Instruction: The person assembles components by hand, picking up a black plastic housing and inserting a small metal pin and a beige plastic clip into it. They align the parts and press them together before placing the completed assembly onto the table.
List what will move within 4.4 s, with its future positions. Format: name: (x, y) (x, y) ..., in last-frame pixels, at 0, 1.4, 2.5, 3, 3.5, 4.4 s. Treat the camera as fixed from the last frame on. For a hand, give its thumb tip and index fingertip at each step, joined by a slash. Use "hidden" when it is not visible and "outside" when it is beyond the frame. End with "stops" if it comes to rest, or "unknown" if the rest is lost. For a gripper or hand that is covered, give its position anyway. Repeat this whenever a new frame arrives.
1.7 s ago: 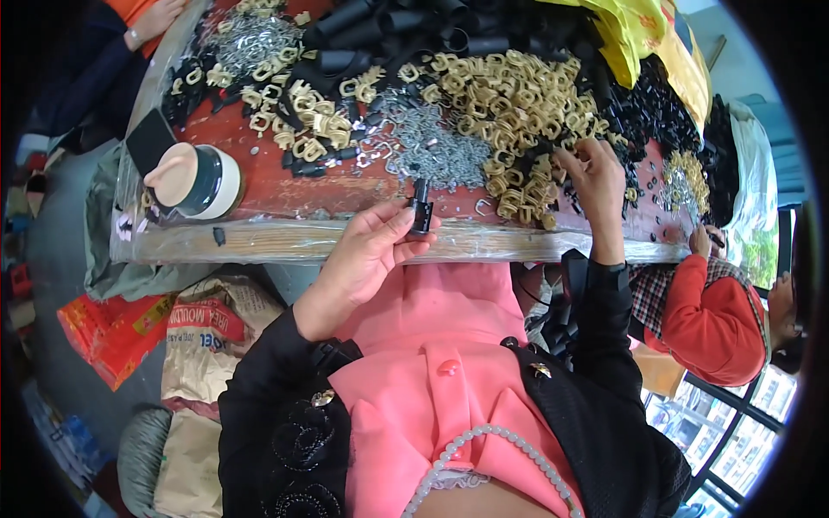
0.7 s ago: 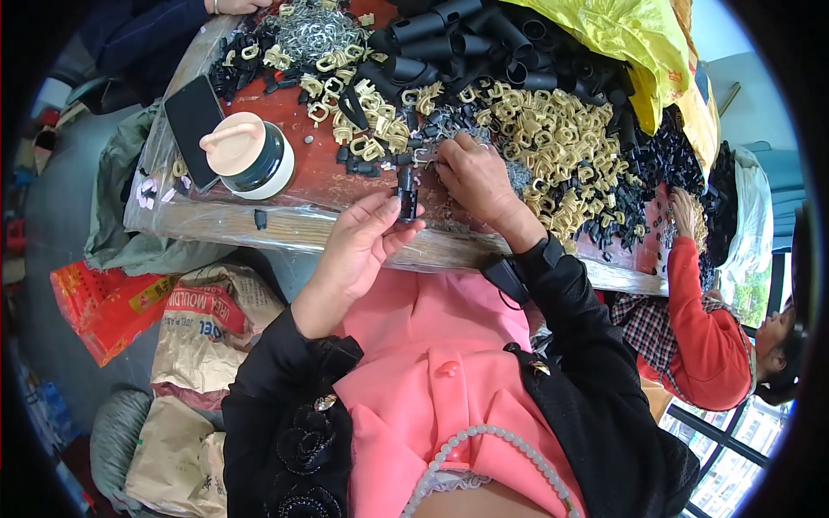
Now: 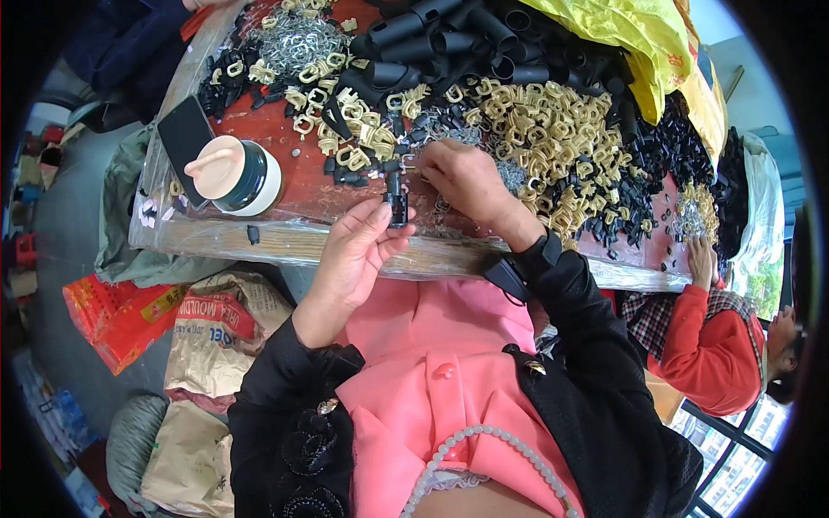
black plastic housing with stem: (396, 202) (447, 209) (485, 236) (476, 233) (472, 242) (479, 241)
small bent metal pin: (411, 161) (467, 212) (490, 240) (481, 242) (472, 247) hidden
left hand: (383, 208)/(398, 201) (431, 216)/(446, 204) (477, 240)/(488, 231) (463, 236)/(476, 230) (457, 241)/(468, 240) (469, 247)/(480, 242)
right hand: (430, 172)/(427, 161) (479, 213)/(484, 211) (492, 251)/(502, 243) (490, 249)/(492, 242) (484, 250)/(489, 243) (490, 264)/(496, 252)

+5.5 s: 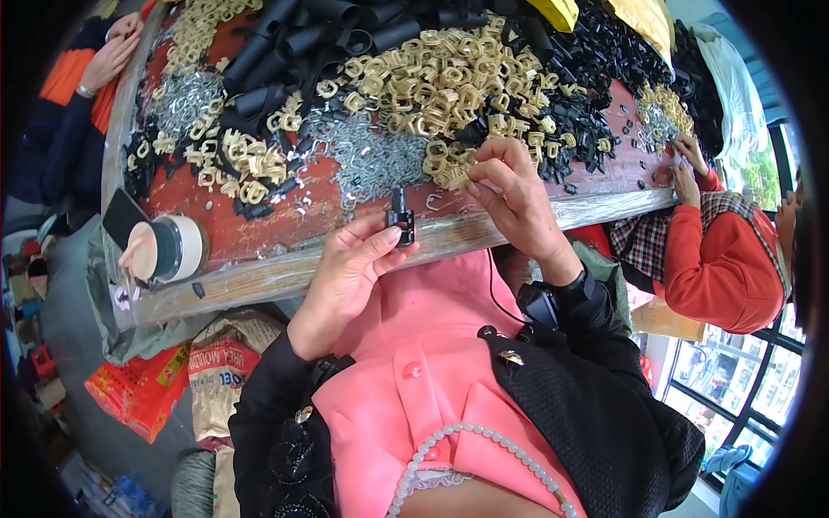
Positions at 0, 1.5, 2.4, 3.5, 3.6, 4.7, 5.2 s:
black plastic housing with stem: (400, 221) (417, 220) (406, 236) (375, 221) (373, 223) (391, 218) (390, 229)
beige plastic clip: (471, 164) (416, 225) (403, 242) (375, 227) (373, 228) (390, 214) (390, 225)
black plastic tube with slot: hidden hidden hidden (390, 40) (391, 41) (432, 208) (446, 220)
left hand: (386, 231)/(398, 217) (403, 225)/(417, 218) (396, 247)/(409, 233) (364, 224)/(377, 208) (361, 226)/(374, 208) (390, 217)/(397, 201) (394, 231)/(394, 210)
right hand: (475, 185)/(477, 175) (536, 179)/(538, 168) (423, 243)/(418, 219) (413, 44)/(398, 20) (415, 45)/(399, 20) (425, 155)/(413, 196) (444, 155)/(416, 197)

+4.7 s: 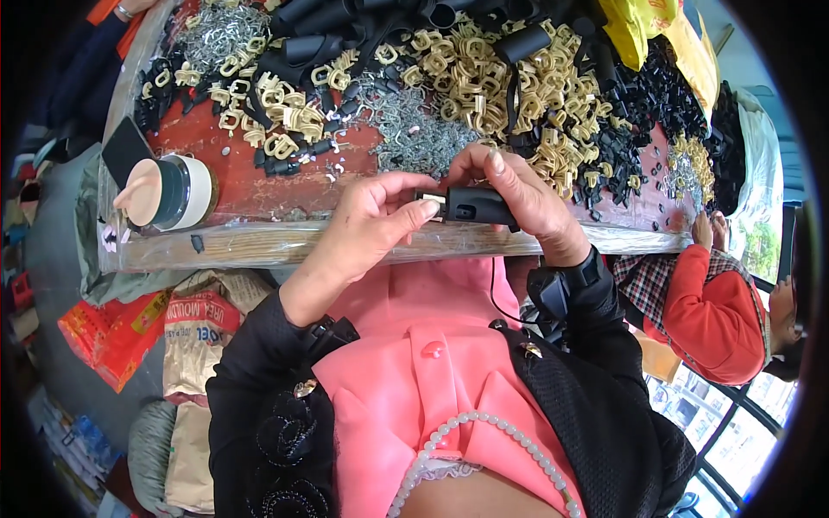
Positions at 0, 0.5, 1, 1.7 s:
black plastic housing with stem: (431, 206) (431, 218) (431, 218) (449, 206)
beige plastic clip: (431, 201) (431, 214) (433, 214) (452, 202)
black plastic tube with slot: (481, 206) (489, 221) (470, 232) (482, 228)
left hand: (434, 205)/(439, 189) (436, 221)/(436, 198) (440, 224)/(437, 202) (444, 202)/(441, 171)
right hand: (493, 152)/(458, 187) (508, 157)/(459, 190) (494, 169)/(447, 198) (521, 216)/(456, 178)

